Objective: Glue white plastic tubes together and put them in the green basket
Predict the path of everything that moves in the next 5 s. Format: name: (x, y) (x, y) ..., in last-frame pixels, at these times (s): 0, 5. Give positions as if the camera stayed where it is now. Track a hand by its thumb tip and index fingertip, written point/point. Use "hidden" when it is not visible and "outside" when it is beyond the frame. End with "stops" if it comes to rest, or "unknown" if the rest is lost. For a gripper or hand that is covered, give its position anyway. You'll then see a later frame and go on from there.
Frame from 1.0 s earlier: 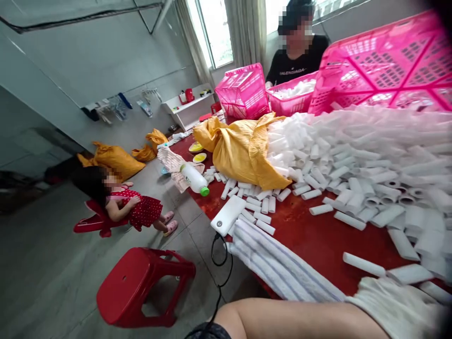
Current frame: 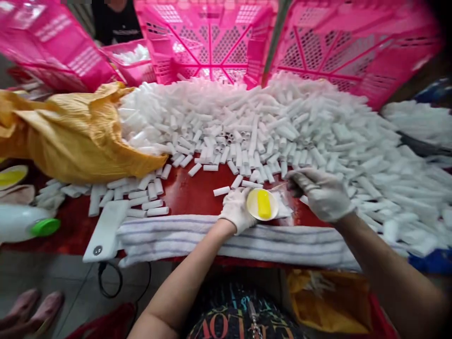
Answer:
pink plastic crate: (339, 49) (331, 39)
left hand: (262, 212)/(253, 188) (206, 146)/(204, 138)
right hand: (293, 174)/(289, 180) (280, 3)/(284, 12)

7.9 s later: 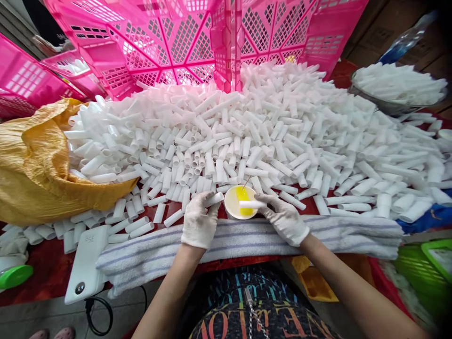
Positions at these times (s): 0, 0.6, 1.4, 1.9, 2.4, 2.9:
white plastic tube: (214, 200) (219, 203) (250, 234) hidden hidden hidden
white plastic tube: (252, 204) (264, 202) (266, 238) hidden hidden hidden
white plastic tube: hidden hidden hidden hidden (201, 203) (217, 208)
white plastic tube: hidden hidden hidden hidden (287, 196) (251, 202)
left hand: (218, 201)/(214, 194) (226, 206)/(221, 199) (256, 215)/(256, 239) (206, 211)/(217, 206) (209, 204)/(207, 197) (223, 209)/(219, 201)
right hand: (256, 207)/(256, 197) (266, 206)/(271, 204) (269, 226)/(268, 237) (331, 222)/(330, 219) (283, 195)/(280, 185) (255, 206)/(254, 197)

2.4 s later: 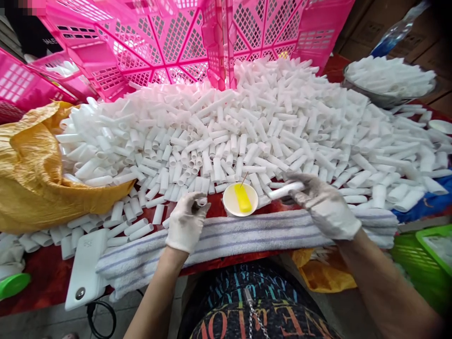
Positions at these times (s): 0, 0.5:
white plastic tube: (201, 202) (216, 207)
white plastic tube: (285, 191) (250, 199)
left hand: (208, 203)/(206, 196) (222, 207)/(218, 200)
right hand: (281, 190)/(277, 181) (254, 202)/(253, 194)

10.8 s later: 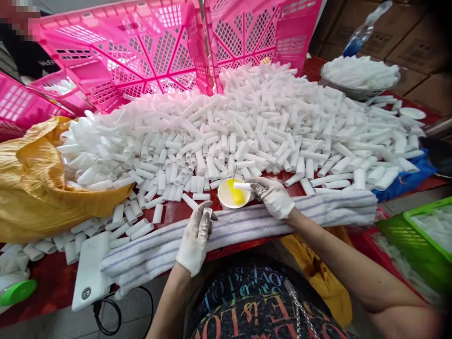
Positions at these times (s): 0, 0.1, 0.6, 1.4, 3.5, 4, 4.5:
white plastic tube: (207, 214) (210, 213) (216, 208) (230, 206) hidden hidden hidden
white plastic tube: (244, 186) (242, 189) (243, 194) (251, 200) hidden hidden hidden
white plastic tube: hidden hidden hidden hidden (300, 175) (240, 186) (240, 192)
left hand: (209, 213)/(211, 205) (212, 211)/(214, 210) (220, 205)/(219, 203) (239, 209)/(234, 203) (210, 197)/(205, 194) (215, 197)/(208, 193) (214, 195)/(210, 190)
right hand: (248, 183)/(245, 182) (244, 189)/(242, 184) (245, 197)/(243, 187) (256, 192)/(254, 193) (286, 177)/(282, 173) (243, 178)/(243, 179) (245, 192)/(243, 187)

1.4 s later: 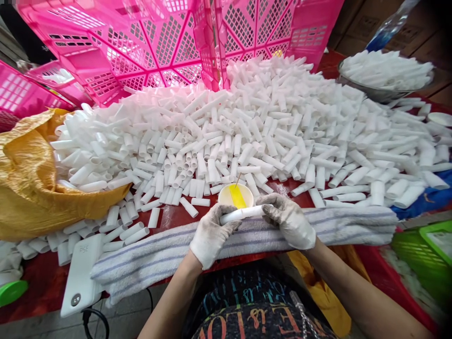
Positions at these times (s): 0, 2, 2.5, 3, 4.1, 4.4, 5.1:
white plastic tube: hidden (204, 205) (208, 205) (208, 203) (225, 209) (235, 210) (234, 209)
white plastic tube: hidden (312, 188) (243, 194) (242, 200) (261, 205) (260, 210) (270, 198)
left hand: (241, 221)/(235, 213) (209, 205)/(205, 200) (215, 206)/(207, 200) (214, 203)/(210, 196) (226, 209)/(237, 209) (235, 211)/(242, 213) (235, 213)/(243, 204)
right hand: (261, 205)/(258, 204) (295, 189)/(291, 184) (247, 187)/(247, 186) (248, 201)/(246, 195) (265, 200)/(261, 198) (266, 214)/(266, 205) (283, 189)/(276, 194)

